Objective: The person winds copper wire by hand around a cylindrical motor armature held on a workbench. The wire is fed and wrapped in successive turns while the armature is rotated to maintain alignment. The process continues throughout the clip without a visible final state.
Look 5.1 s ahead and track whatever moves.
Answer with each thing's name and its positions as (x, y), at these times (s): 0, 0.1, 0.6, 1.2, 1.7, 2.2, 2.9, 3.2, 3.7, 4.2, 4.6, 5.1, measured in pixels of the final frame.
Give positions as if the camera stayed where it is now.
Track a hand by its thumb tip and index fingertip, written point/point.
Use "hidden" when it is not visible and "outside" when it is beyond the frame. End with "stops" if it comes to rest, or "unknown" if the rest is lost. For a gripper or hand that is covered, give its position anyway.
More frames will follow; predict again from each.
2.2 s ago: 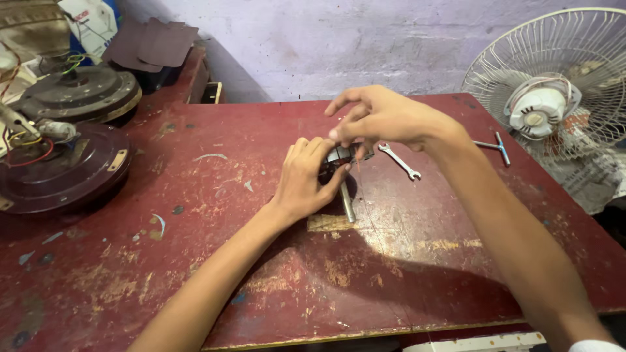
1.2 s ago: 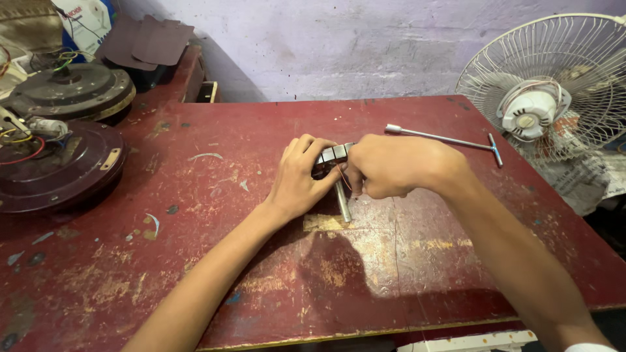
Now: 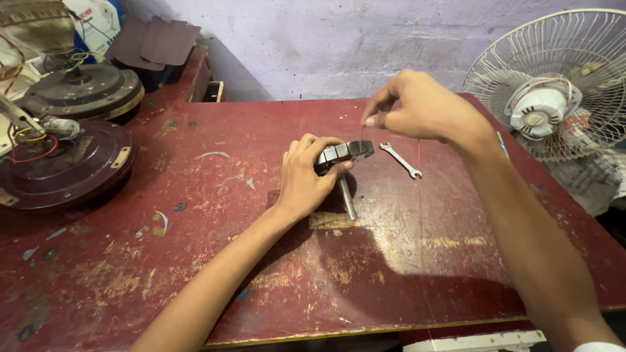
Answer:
thin copper wire: (419, 171) (410, 172) (431, 231) (399, 184) (402, 189) (422, 197) (433, 199) (436, 200) (438, 211) (426, 218) (371, 203) (356, 206)
left hand: (352, 165)/(339, 145) (351, 166)/(339, 147) (350, 166)/(338, 146) (342, 169)/(345, 138) (337, 173)/(330, 137) (339, 171)/(335, 137) (336, 167)/(337, 139) (337, 160)/(336, 141) (335, 158)/(334, 140) (335, 162)/(337, 140) (330, 155)/(329, 143) (336, 180)/(324, 132)
right hand: (368, 122)/(365, 117) (368, 122)/(366, 117) (352, 116)/(355, 107) (347, 133)/(348, 129) (346, 129)/(349, 128) (348, 142)/(348, 137) (354, 157)/(347, 150) (353, 165)/(348, 156) (361, 177)/(352, 177) (358, 187)/(352, 190) (350, 188)/(341, 174) (345, 178)/(333, 139)

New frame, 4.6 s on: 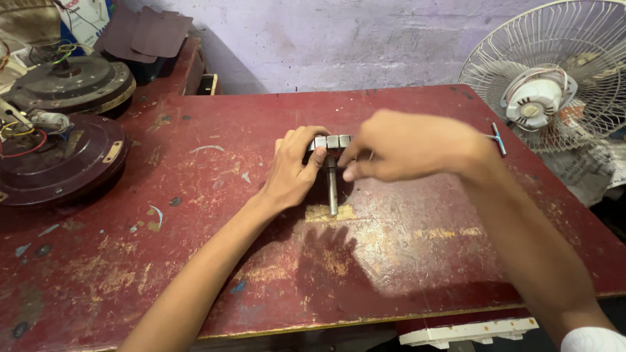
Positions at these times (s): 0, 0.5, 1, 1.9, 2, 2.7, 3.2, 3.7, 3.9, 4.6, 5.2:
thin copper wire: (367, 196) (352, 199) (349, 201) (355, 210) (355, 209) (357, 217) (356, 226) (354, 235) (354, 236) (353, 238) (349, 234)
left hand: (327, 147)/(326, 136) (332, 173)/(321, 125) (326, 175)/(320, 129) stops
right hand: (347, 180)/(337, 167) (342, 171)/(330, 132) (339, 166)/(345, 144) (342, 155)/(344, 140) (345, 160)/(347, 143) (343, 151)/(346, 147) (334, 169)/(339, 138) (335, 167)/(339, 138) stops

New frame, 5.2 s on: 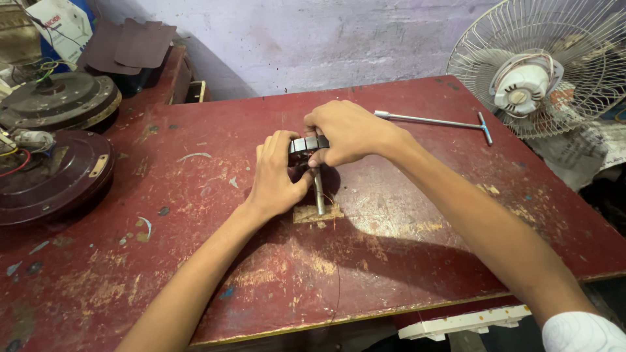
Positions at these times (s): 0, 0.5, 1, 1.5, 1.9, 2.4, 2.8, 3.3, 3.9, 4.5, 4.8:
thin copper wire: (335, 233) (333, 230) (335, 231) (344, 217) (370, 220) (399, 194) (388, 185) (361, 186) (373, 181) (352, 155) (346, 146)
left hand: (310, 171)/(299, 140) (310, 170)/(298, 140) (309, 171)/(298, 140) (305, 168)/(296, 148) (306, 164)/(296, 141) (317, 160)/(298, 138) stops
right hand: (319, 165)/(323, 138) (316, 166)/(317, 135) (317, 166)/(321, 137) (280, 169)/(302, 154) (325, 191)/(325, 189) (344, 167)/(359, 162) (339, 134)/(345, 123) (321, 120)/(325, 113) (332, 138)/(337, 98) (341, 108)/(327, 70) (319, 70)/(322, 37)

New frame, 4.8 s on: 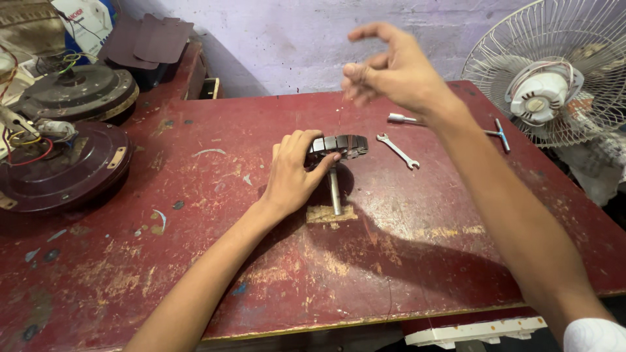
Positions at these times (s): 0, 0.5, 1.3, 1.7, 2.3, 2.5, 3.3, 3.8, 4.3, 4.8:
thin copper wire: (367, 147) (373, 147) (382, 155) (371, 163) (378, 164) (376, 169) (375, 186) (401, 204) (407, 212) (412, 223)
left hand: (338, 157)/(320, 136) (339, 157)/(322, 137) (338, 156)/(320, 136) (338, 156)/(322, 136) (338, 157)/(322, 138) (338, 156)/(321, 136) (340, 158)/(323, 119) (339, 155)/(324, 133) stops
right hand: (344, 68)/(347, 35) (358, 102)/(352, 94) (357, 45)/(354, 59) (343, 61)/(352, 70) (358, 50)/(361, 71) (371, 65)/(363, 74) (347, 110)/(333, 112) (346, 130)/(344, 130) (345, 144)/(345, 144) (350, 172)/(344, 172)

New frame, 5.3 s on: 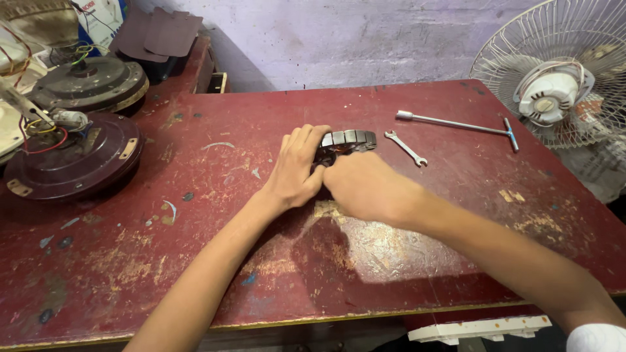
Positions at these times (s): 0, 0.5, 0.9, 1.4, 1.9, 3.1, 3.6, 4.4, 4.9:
thin copper wire: (391, 244) (376, 254) (353, 239) (358, 265) stops
left hand: (320, 168)/(327, 130) (336, 163)/(326, 132) (332, 162)/(325, 131) (332, 166)/(329, 130) (335, 162)/(330, 131) (334, 164)/(331, 129) (335, 166)/(332, 129) (332, 163)/(322, 133) (330, 164)/(322, 134)
right hand: (347, 190)/(350, 191) (335, 208)/(335, 202) (331, 181)/(338, 181) (338, 162)/(349, 127) (342, 150)/(352, 130) (343, 156)/(347, 130) (346, 158)/(348, 129) (348, 152)/(344, 122) (345, 150)/(348, 124)

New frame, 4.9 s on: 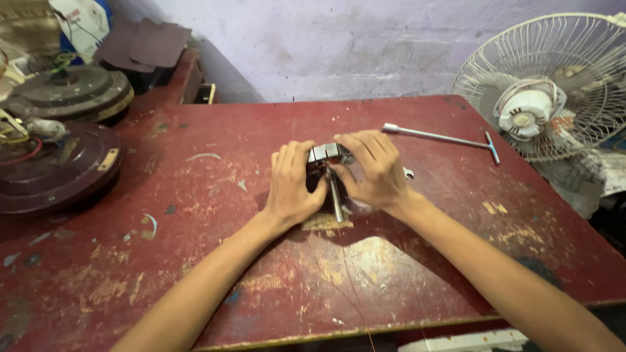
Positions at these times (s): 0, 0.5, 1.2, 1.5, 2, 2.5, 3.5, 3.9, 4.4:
right hand: (337, 164)/(341, 138) (338, 166)/(341, 141) (334, 169)/(341, 143) (338, 168)/(341, 144) (338, 169)/(341, 144) (339, 169)/(341, 145) (333, 170)/(342, 143) (327, 176)/(340, 143) (325, 169)/(343, 142)

